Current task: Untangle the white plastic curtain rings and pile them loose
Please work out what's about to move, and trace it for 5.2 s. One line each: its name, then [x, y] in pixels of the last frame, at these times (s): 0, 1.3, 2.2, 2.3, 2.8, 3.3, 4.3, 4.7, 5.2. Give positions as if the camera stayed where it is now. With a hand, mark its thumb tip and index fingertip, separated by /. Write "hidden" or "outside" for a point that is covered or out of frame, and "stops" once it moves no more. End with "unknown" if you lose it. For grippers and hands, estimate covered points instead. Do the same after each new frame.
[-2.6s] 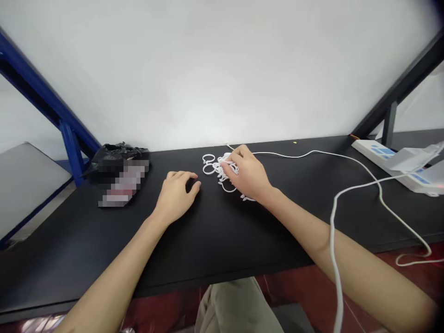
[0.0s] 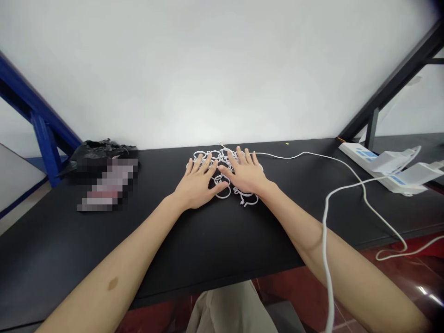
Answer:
pile of white curtain rings: [221, 172] [226, 173] [223, 169] [223, 169] [215, 165] stops
white curtain ring: hidden hidden hidden hidden [221, 166] [218, 165] [219, 167] [191, 158] [162, 171]
left hand: [227, 183]/[219, 161] [218, 179]/[218, 165] [225, 190]/[223, 190] [223, 187]/[221, 190] [217, 174]/[217, 176] [216, 172]/[214, 180] [215, 172]/[217, 177] [193, 163]/[191, 166] [201, 172]/[199, 173]
right hand: [219, 168]/[229, 151] [239, 159]/[239, 155] [228, 154]/[227, 153] [225, 157]/[224, 156] [224, 153]/[219, 159] [221, 159]/[215, 155] [221, 161]/[217, 161] [217, 171]/[214, 162] [215, 182]/[217, 185]

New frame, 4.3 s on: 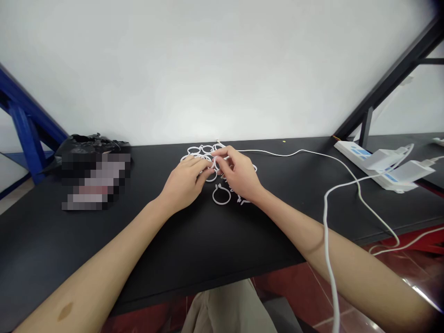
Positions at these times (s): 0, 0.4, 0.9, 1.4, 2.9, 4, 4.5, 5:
white curtain ring: [214, 164] [185, 154] [139, 171] stops
white curtain ring: hidden hidden hidden [212, 172] [215, 163] [214, 162] [163, 163] [156, 163]
left hand: [211, 169]/[212, 174] [188, 159]/[185, 163] [196, 169]/[194, 170] [209, 180]/[210, 185] [209, 171]/[216, 171] [206, 169]/[213, 167] [163, 163]/[161, 164] [160, 161]/[156, 159]
right hand: [217, 158]/[212, 157] [213, 168]/[210, 159] [211, 180]/[213, 183] [215, 170]/[211, 165] [220, 155]/[213, 152] [220, 155]/[216, 154] [210, 184]/[220, 185] [214, 178]/[219, 182]

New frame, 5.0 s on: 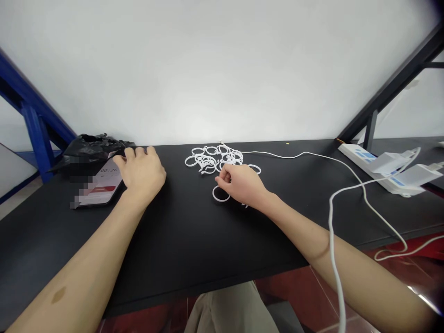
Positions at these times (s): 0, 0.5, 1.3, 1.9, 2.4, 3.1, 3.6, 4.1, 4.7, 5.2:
white curtain ring: [221, 193] [224, 164] [219, 167] [219, 166] [162, 165] [156, 162] [156, 162] hidden hidden hidden
white curtain ring: hidden hidden hidden hidden hidden [217, 169] [219, 168] [200, 155] hidden hidden
left hand: [165, 161]/[162, 160] [224, 179]/[217, 176] [219, 175]/[215, 179] [215, 171]/[212, 174] [164, 163]/[160, 166] [208, 167]/[209, 166] [214, 173]/[215, 175] [201, 161]/[199, 166] [205, 161]/[202, 169] [216, 176]/[214, 180]
right hand: [218, 179]/[224, 183] [225, 167]/[226, 165] [218, 160]/[220, 164] [222, 157]/[221, 160] [220, 175]/[226, 172] [221, 162]/[215, 160] [221, 160]/[216, 162] [217, 166]/[217, 159] [217, 167]/[214, 168] [220, 158]/[217, 159]

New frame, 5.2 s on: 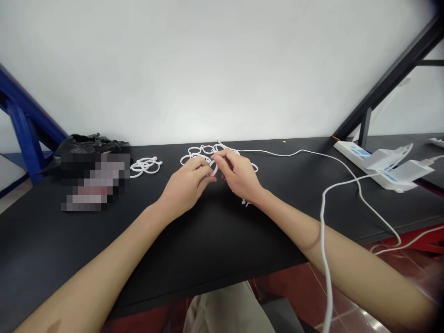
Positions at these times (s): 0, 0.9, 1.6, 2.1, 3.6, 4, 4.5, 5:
white curtain ring: [214, 168] [156, 154] hidden hidden hidden hidden hidden hidden
white curtain ring: hidden hidden [203, 166] [174, 149] hidden hidden hidden hidden
white curtain ring: hidden hidden hidden hidden [180, 153] [165, 150] hidden hidden
left hand: [213, 175]/[211, 179] [160, 158]/[156, 161] [198, 169]/[195, 172] [168, 153]/[168, 158] [170, 157]/[172, 162] [160, 155]/[158, 158] [175, 159]/[173, 153] [195, 167]/[199, 160]
right hand: [216, 157]/[213, 158] [223, 159]/[223, 163] [214, 167]/[213, 163] [211, 172]/[209, 167] [226, 153]/[225, 158] [226, 163]/[228, 154] [225, 158]/[226, 157] [216, 157]/[218, 161]

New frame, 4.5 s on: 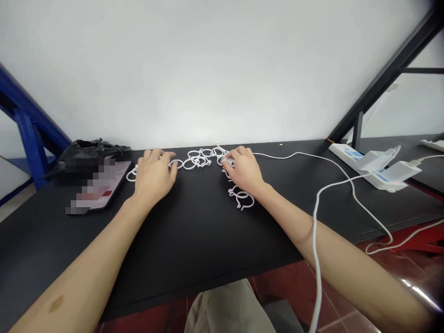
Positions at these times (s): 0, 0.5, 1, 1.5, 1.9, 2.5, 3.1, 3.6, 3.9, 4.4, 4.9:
white curtain ring: hidden hidden hidden hidden [225, 166] [224, 169] [219, 174] [211, 173] [206, 165] [193, 172] [182, 177]
white curtain ring: hidden hidden hidden [232, 156] [230, 158] [227, 160] [223, 164] [221, 163] [216, 166] [210, 173] [212, 176]
left hand: [175, 163]/[174, 157] [195, 170]/[199, 164] [197, 171]/[197, 171] [196, 173]/[193, 163] [193, 176]/[188, 174] [165, 155]/[163, 162] [212, 177]/[211, 173] [214, 181]/[214, 183] [210, 173]/[205, 171] [206, 166]/[198, 169] [180, 173]/[179, 173]
right hand: [224, 161]/[225, 160] [215, 160]/[217, 164] [218, 156]/[217, 160] [234, 142]/[232, 147] [233, 142]/[231, 149] [229, 146]/[227, 153] [222, 148]/[220, 156] [225, 145]/[220, 153] [219, 150]/[217, 158] [215, 160]/[215, 165] [212, 169]/[214, 173]

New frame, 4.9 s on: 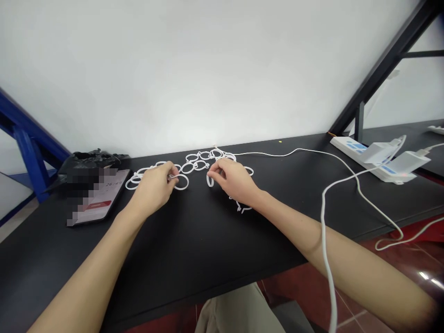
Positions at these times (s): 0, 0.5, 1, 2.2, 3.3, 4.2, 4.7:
pile of white curtain rings: [223, 160] [223, 160] [223, 160] [223, 160] [237, 174] [252, 175] [252, 175]
white curtain ring: [180, 182] [183, 191] hidden hidden hidden hidden hidden
white curtain ring: [210, 179] [201, 184] [200, 184] hidden hidden hidden hidden
left hand: [177, 178]/[177, 178] [180, 177]/[180, 178] [180, 183]/[177, 185] [202, 188]/[200, 190] [176, 176]/[174, 177] [206, 176]/[204, 180] [208, 184]/[210, 188]
right hand: [209, 172]/[212, 176] [206, 179]/[205, 177] [203, 188]/[205, 184] [212, 177]/[212, 175] [218, 172]/[217, 168] [214, 168]/[208, 160] [211, 167]/[211, 173]

